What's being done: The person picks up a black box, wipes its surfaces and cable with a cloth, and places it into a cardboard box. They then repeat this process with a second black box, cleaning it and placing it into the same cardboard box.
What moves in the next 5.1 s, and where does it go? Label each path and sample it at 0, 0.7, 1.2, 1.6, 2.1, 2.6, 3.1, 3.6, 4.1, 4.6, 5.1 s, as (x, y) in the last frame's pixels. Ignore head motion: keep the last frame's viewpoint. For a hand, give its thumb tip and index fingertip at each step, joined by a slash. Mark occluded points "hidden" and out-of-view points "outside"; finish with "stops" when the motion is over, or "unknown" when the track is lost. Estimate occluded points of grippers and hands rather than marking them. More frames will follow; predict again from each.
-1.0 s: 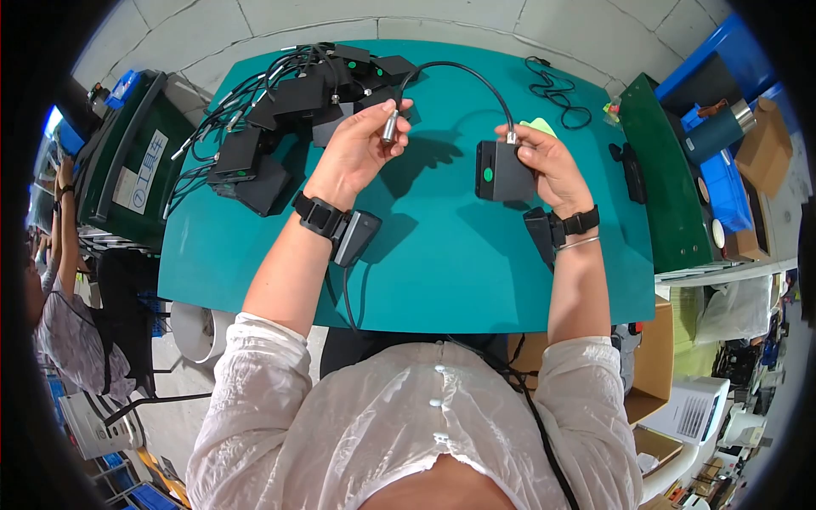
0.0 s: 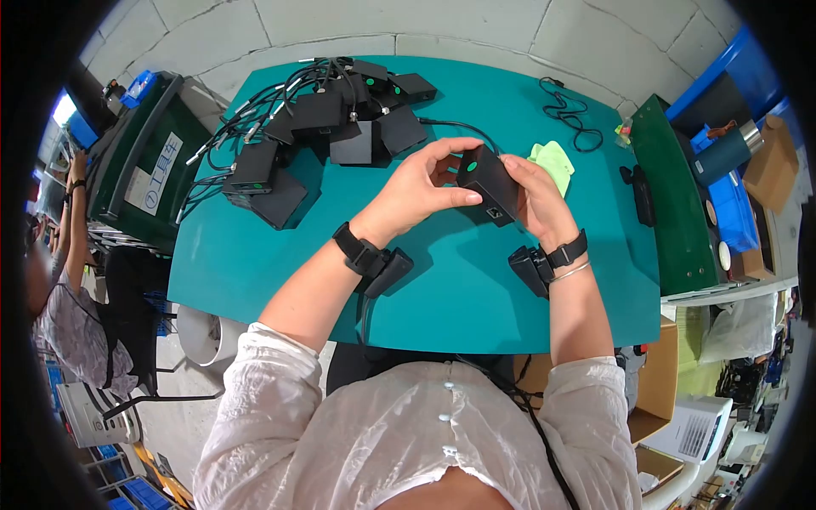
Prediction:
black box with attached cable: (488, 186) (488, 188) (484, 187) (456, 187) (423, 125) (450, 137) (416, 129) (411, 187) (451, 209) (424, 158) (453, 144)
left hand: (479, 204)/(481, 145) (481, 206)/(483, 143) (456, 175)/(474, 133) (406, 136)/(477, 143) (372, 111)/(426, 106) (391, 117)/(432, 107) (387, 116)/(433, 113) (400, 122)/(464, 158) (450, 205)/(481, 176) (388, 120)/(442, 122) (444, 167)/(431, 99)
right hand: (510, 158)/(493, 159) (510, 157)/(494, 163) (514, 154)/(495, 164) (564, 147)/(550, 134) (601, 153)/(594, 146) (597, 154)/(594, 151) (605, 152)/(600, 148) (546, 156)/(537, 131) (552, 160)/(542, 151) (560, 148)/(556, 136) (536, 149)/(526, 133)

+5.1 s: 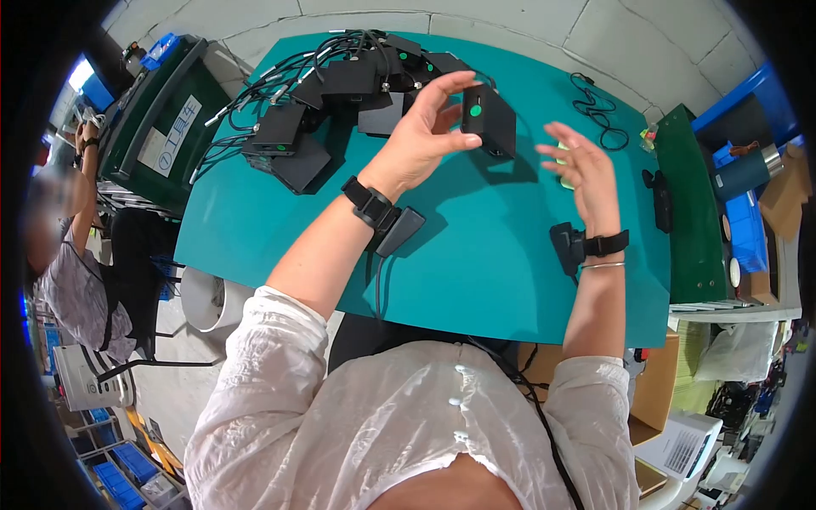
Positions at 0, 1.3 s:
black box with attached cable: (490, 122) (527, 154)
left hand: (479, 143)/(471, 76) (455, 82)/(481, 77)
right hand: (568, 139)/(558, 123) (521, 178)/(521, 127)

